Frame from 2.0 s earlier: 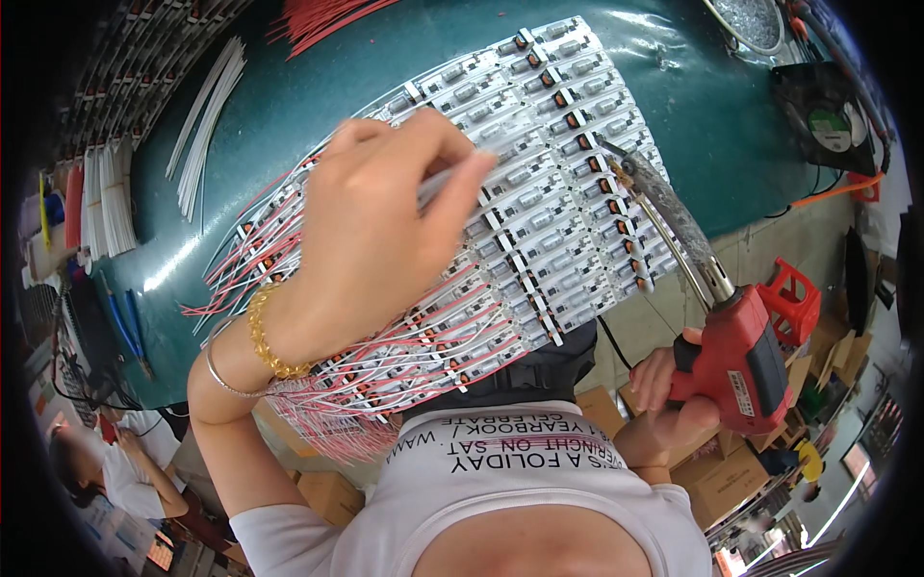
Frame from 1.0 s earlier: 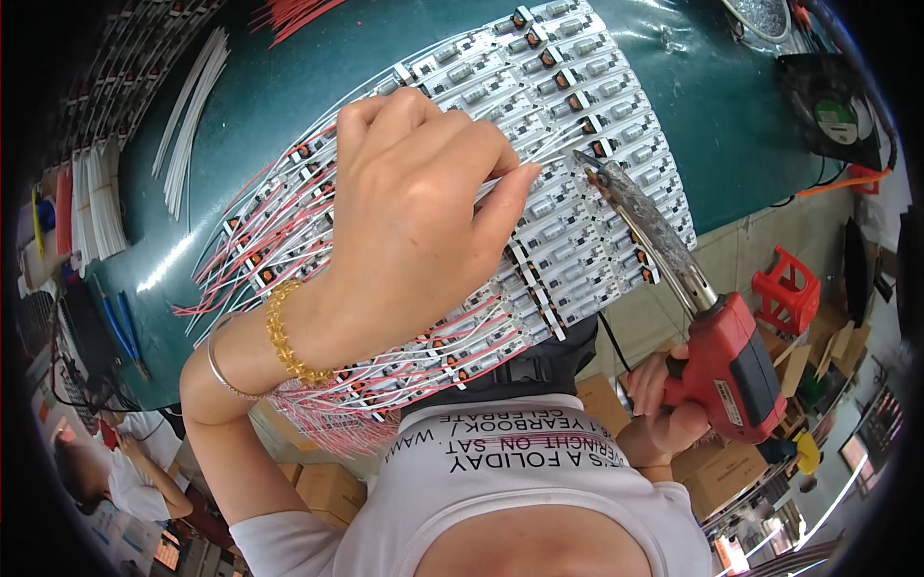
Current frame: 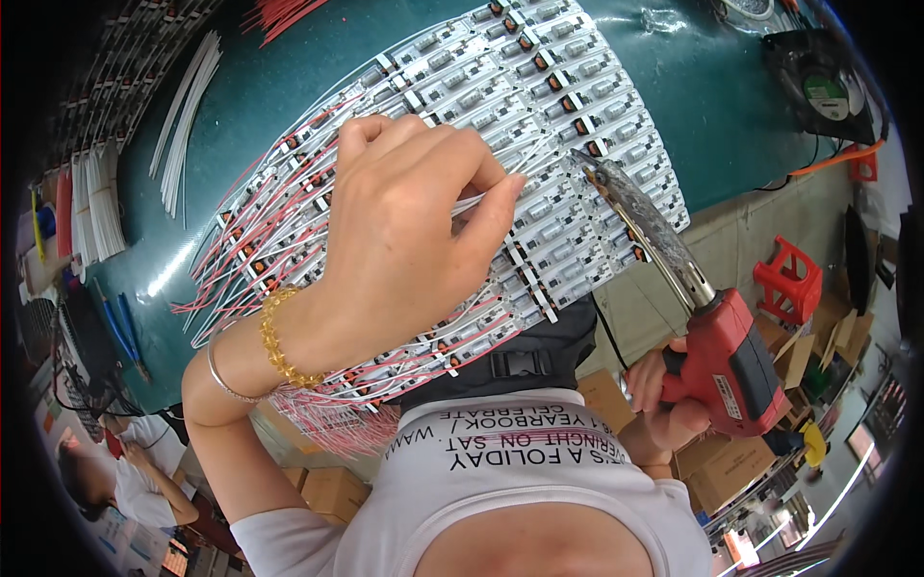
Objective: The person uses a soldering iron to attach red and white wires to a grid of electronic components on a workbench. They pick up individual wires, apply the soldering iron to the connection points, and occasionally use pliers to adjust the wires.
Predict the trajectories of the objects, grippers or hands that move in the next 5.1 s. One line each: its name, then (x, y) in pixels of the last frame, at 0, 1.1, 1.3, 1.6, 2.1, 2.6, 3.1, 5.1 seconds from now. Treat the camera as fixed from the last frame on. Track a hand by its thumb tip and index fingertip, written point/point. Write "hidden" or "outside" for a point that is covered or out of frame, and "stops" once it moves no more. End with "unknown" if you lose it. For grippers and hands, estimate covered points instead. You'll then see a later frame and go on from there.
red soldering gun: (719, 349) (735, 365) (719, 365) (709, 363) (728, 368) (711, 377) (719, 381) hidden
small bunch of white wires: (468, 203) (467, 216) (479, 217) (484, 215) (481, 215) (491, 244) (495, 243) (532, 259)
left hand: (499, 185)/(482, 194) (501, 195)/(489, 198) (503, 202)/(491, 205) (504, 199)/(492, 206) (502, 199)/(490, 202) (515, 226)/(508, 233) (517, 225)/(510, 232) (550, 249)/(545, 252)
right hand: (698, 432)/(673, 323) (711, 446)/(683, 326) (704, 447)/(680, 327) (700, 447)/(679, 327) (701, 448)/(683, 331) (696, 457)/(679, 344) (694, 452)/(681, 342) unknown

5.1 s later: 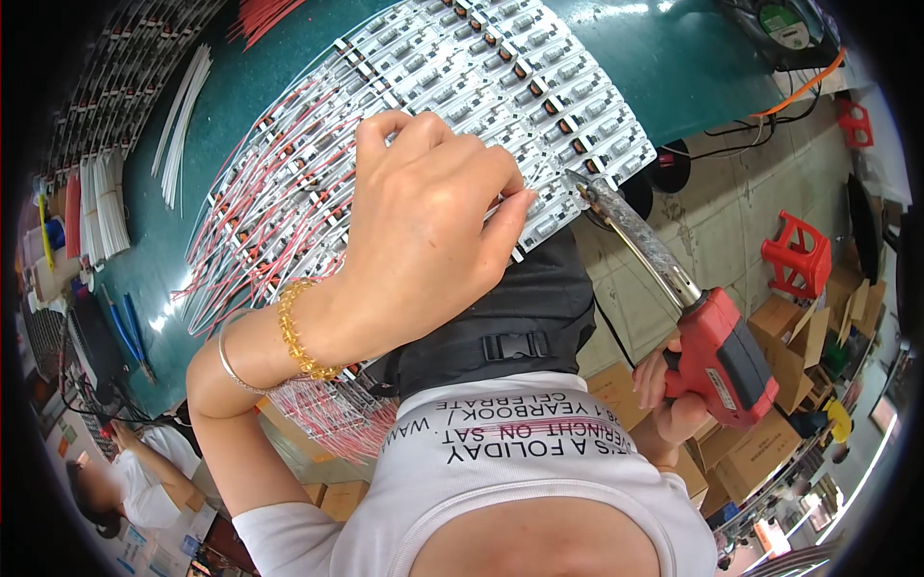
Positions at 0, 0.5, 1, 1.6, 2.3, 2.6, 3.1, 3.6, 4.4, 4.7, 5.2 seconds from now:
red soldering gun: hidden hidden (719, 353) (733, 295) (730, 282) (746, 327) (722, 362) (727, 366) (761, 273) (756, 241) (728, 179)
single white wire: hidden hidden hidden hidden (164, 72) (424, 208) (524, 223) (372, 161) (173, 110) (194, 163) hidden
left hand: (511, 196)/(505, 197) (510, 198)/(507, 204) (512, 204)/(511, 208) (265, 89)/(252, 79) (167, 86)/(167, 81) (475, 173)/(473, 177) (536, 210)/(528, 219) unknown

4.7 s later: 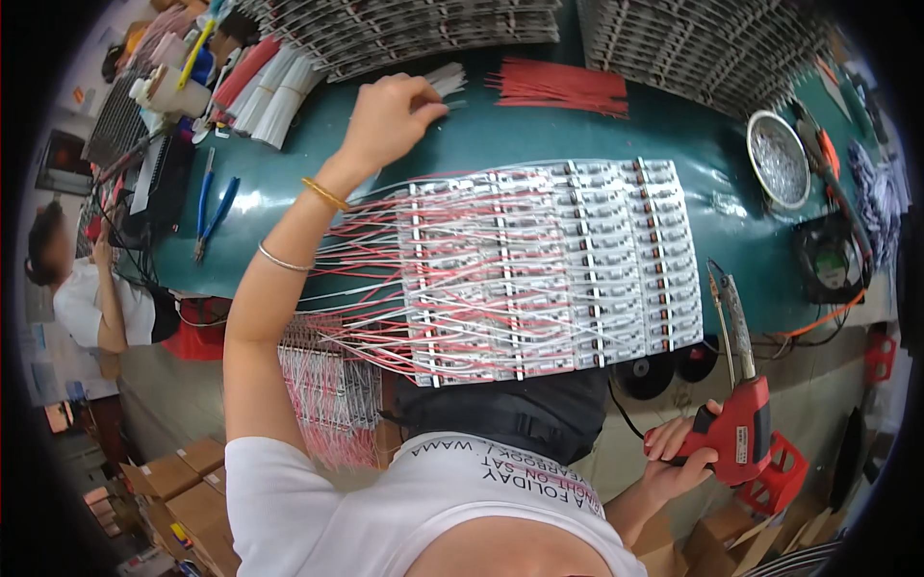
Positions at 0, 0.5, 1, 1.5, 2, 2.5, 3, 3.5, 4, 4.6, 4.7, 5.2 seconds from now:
red soldering gun: (741, 418) (739, 370) (751, 356) (751, 350) (765, 361) (750, 315) (731, 308) (731, 305) (730, 311) (744, 325) (740, 327) (727, 325)
single white wire: (397, 144) hidden hidden hidden hidden (421, 120) stops
small bunch of red wires: hidden hidden (590, 90) (574, 80) (525, 82) (541, 166) (545, 167) (543, 162) (544, 161) (547, 158) (548, 171) (544, 175)
left hand: (444, 104)/(437, 95) (577, 115)/(582, 98) (567, 100)/(566, 95) (564, 73)/(563, 72) (579, 114)/(572, 111) (601, 163)/(589, 159) (598, 169)/(590, 164) (595, 168)/(591, 165) (596, 169)/(591, 164) (601, 167)/(596, 161) (604, 174)/(600, 168) (605, 184)/(599, 178)
right hand: (714, 459)/(715, 397) (693, 379)/(715, 340) (709, 362)/(721, 329) (711, 359)/(722, 324) (725, 380)/(733, 333) (722, 350)/(722, 312) (716, 346)/(692, 324) (716, 339)/(693, 323) (703, 350)/(694, 327) (728, 367)/(701, 324) (724, 368)/(697, 327) (705, 365)/(690, 337)

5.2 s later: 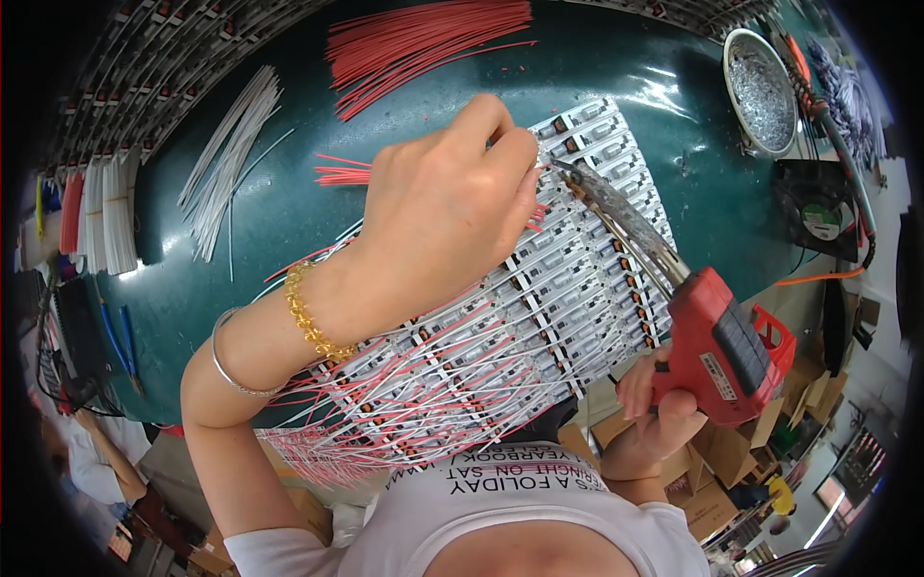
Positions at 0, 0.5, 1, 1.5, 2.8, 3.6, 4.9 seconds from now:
red soldering gun: (710, 335) (717, 340) (715, 354) (715, 350) (709, 366) (725, 380) (720, 392)
small bunch of red wires: (429, 192) (428, 186) (445, 207) (440, 209) (456, 228) (474, 248) (477, 259)
left hand: (523, 175)/(512, 171) (516, 171)/(508, 167) (523, 188)/(515, 183) (524, 188)/(516, 186) (538, 213)/(536, 212) (544, 233)/(541, 228) (553, 242)/(551, 242)
right hand: (686, 408)/(665, 335) (698, 412)/(670, 321) (701, 420)/(671, 331) (700, 416)/(665, 338) (688, 428)/(659, 356) (709, 442)/(678, 357) (701, 451)/(675, 371)

